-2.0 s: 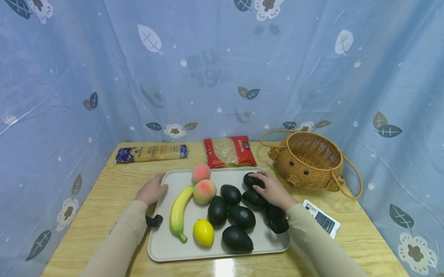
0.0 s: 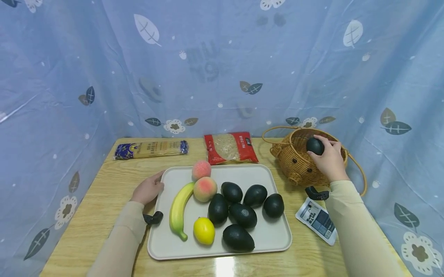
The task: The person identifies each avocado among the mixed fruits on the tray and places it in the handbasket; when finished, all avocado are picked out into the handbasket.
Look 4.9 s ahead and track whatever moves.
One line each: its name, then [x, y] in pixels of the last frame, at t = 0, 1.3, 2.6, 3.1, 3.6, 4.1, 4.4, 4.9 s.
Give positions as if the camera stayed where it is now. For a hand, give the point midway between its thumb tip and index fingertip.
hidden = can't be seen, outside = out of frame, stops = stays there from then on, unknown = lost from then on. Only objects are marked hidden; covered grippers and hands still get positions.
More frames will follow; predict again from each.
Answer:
dark green avocado: [316, 145] [323, 163] stops
dark green avocado: [273, 205] [273, 205] [272, 199] [288, 173] [315, 148] [315, 151] [301, 150] [301, 150]
right hand: [315, 143] [274, 174] [269, 198] [286, 173] [313, 142] [317, 143] [315, 144] [291, 155]

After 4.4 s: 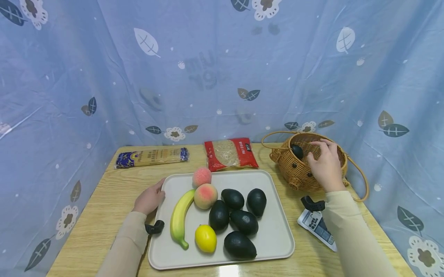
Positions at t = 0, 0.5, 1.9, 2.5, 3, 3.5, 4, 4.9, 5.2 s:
dark green avocado: [257, 202] [257, 202] [257, 196] [298, 155] [315, 150] [315, 150] hidden hidden hidden
right hand: [313, 148] [290, 160] [251, 192] [295, 149] [315, 145] [315, 146] [317, 146] [255, 183] [239, 206]

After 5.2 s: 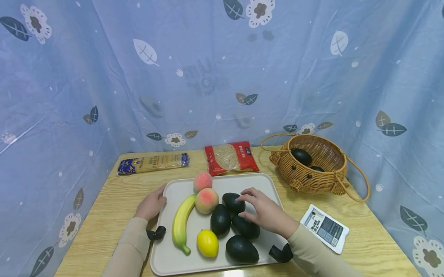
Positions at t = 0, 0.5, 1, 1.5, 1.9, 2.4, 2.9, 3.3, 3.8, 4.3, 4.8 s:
dark green avocado: [246, 226] [246, 226] [242, 224] [242, 224] [244, 217] [257, 196] [293, 161] [308, 149] [315, 150] stops
right hand: [239, 209] [234, 226] [236, 225] [238, 224] [240, 218] [253, 196] [289, 159] [307, 146] [314, 147] stops

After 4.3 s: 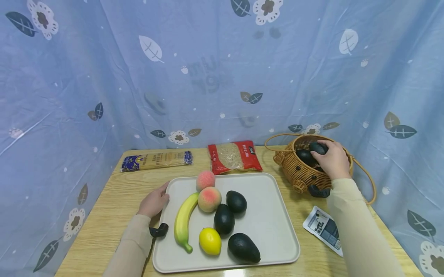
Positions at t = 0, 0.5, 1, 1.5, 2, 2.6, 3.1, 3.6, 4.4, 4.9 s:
dark green avocado: [318, 148] [317, 150] [321, 155] [328, 164] stops
dark green avocado: [244, 248] [244, 248] [244, 248] [244, 248] [244, 248] [240, 249] [241, 245] [247, 226] [272, 176] [301, 150]
right hand: [318, 148] [317, 148] [300, 156] [275, 180] [243, 219] [229, 256] [232, 250] [238, 228] [267, 174] [298, 146]

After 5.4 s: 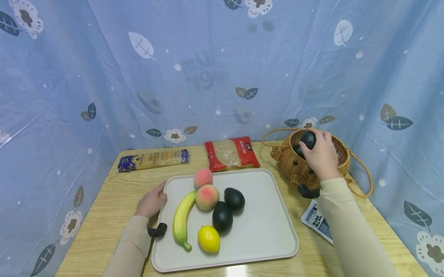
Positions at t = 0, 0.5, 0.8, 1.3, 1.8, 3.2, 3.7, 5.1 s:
dark green avocado: [308, 141] [309, 146] [310, 149] [312, 154] stops
dark green avocado: [222, 217] [222, 217] [222, 217] [222, 217] [222, 217] [221, 218] [223, 217] [306, 148]
right hand: [308, 135] [313, 138] [306, 141] [274, 154] [246, 177] [214, 220] [217, 220] [304, 146]

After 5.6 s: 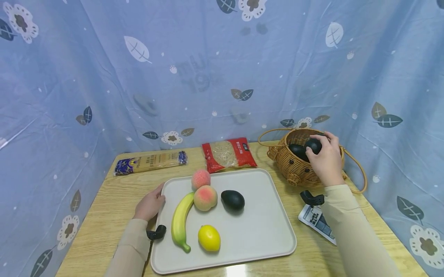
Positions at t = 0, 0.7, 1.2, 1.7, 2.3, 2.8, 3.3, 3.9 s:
dark green avocado: [232, 200] [232, 200] [232, 200] [232, 200] [228, 201] [240, 185] [263, 162] [293, 145]
right hand: [312, 142] [283, 154] [254, 169] [233, 189] [224, 205] [236, 187] [259, 162] [293, 142]

